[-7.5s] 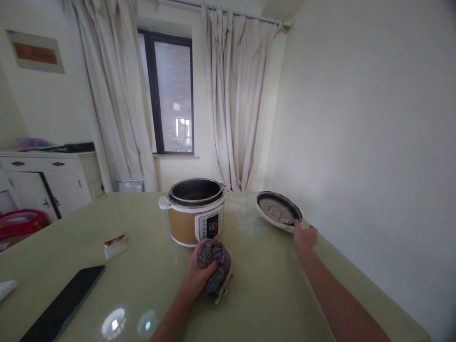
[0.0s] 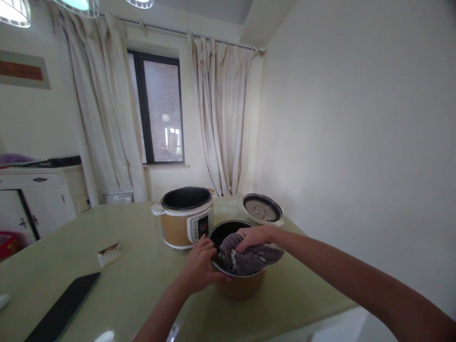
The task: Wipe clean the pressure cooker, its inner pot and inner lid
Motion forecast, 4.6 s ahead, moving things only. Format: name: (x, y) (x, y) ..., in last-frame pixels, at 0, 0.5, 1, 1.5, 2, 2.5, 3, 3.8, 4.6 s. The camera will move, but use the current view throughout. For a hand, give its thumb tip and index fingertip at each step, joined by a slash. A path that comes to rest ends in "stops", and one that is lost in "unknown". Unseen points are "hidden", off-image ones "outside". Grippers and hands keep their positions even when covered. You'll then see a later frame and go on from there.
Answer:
gray-purple cloth: (246, 256) (256, 248) (251, 250) (247, 251) (249, 232) (238, 224) (238, 228) (238, 234) (237, 222)
copper-colored inner pot with black interior: (238, 260) (232, 256) (234, 252) (236, 251) (236, 256) (241, 262) (241, 256) (241, 262) (241, 262)
left hand: (231, 281)/(220, 262) (227, 272)/(219, 267) (224, 269)/(219, 259) (229, 276)/(220, 265) (241, 279)/(229, 271) (242, 280)/(231, 273) (255, 264)/(241, 251) (237, 201)/(237, 203) unknown
right hand: (236, 254)/(231, 252) (258, 257)/(238, 243) (261, 268)/(238, 243) (254, 276)/(238, 245) (241, 212)/(239, 211) (235, 195)/(237, 197) unknown

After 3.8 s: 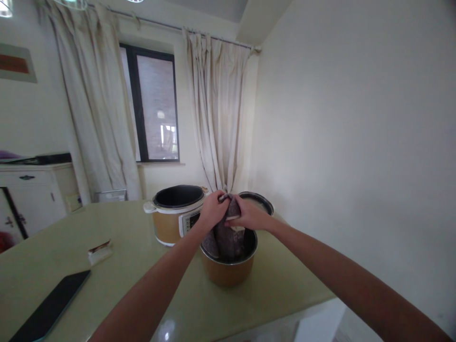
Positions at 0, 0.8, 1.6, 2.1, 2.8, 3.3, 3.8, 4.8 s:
gray-purple cloth: (228, 231) (227, 219) (229, 223) (242, 224) (244, 248) (233, 246) (239, 250) (231, 239)
copper-colored inner pot with black interior: (229, 257) (229, 257) (229, 257) (229, 257) (221, 251) (225, 259) (232, 261) (221, 249)
right hand: (230, 217)/(227, 200) (235, 194)/(237, 196) (235, 196)/(229, 195) (261, 198)/(255, 202) (243, 246)/(248, 234) (240, 236)/(239, 225) (242, 240)/(241, 227) (240, 231)/(240, 226)

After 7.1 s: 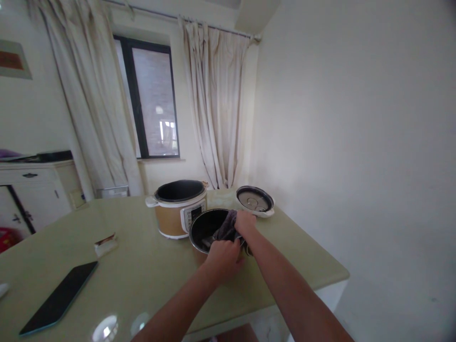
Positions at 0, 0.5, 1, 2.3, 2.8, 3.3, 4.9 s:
gray-purple cloth: (228, 229) (227, 234) (231, 230) (238, 227) (237, 227) (236, 229) (241, 252)
copper-colored inner pot with black interior: (216, 239) (217, 244) (223, 241) (225, 236) (226, 237) (227, 241) (237, 249)
left hand: (241, 258)/(235, 250) (228, 268)/(220, 267) (238, 259)/(231, 257) (248, 253)/(244, 252) (248, 253)/(243, 249) (236, 246)/(231, 251) (214, 235)/(214, 218)
right hand: (237, 222)/(238, 219) (236, 224)/(236, 220) (239, 222)/(240, 219) (245, 223)/(246, 220) (250, 219)/(247, 220) (244, 223)/(245, 219) (238, 257)/(239, 256)

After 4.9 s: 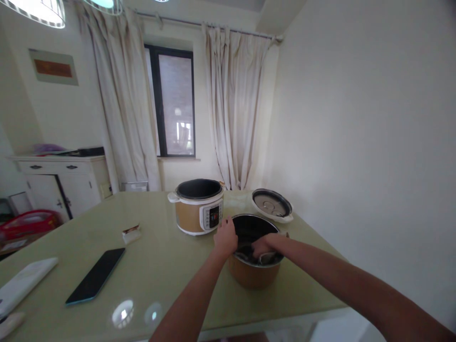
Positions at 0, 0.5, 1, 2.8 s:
gray-purple cloth: (258, 256) (257, 257) (264, 243) (258, 245)
right hand: (255, 260)/(256, 260) (240, 256)/(231, 258) (256, 245)/(255, 248) (255, 243)/(253, 247)

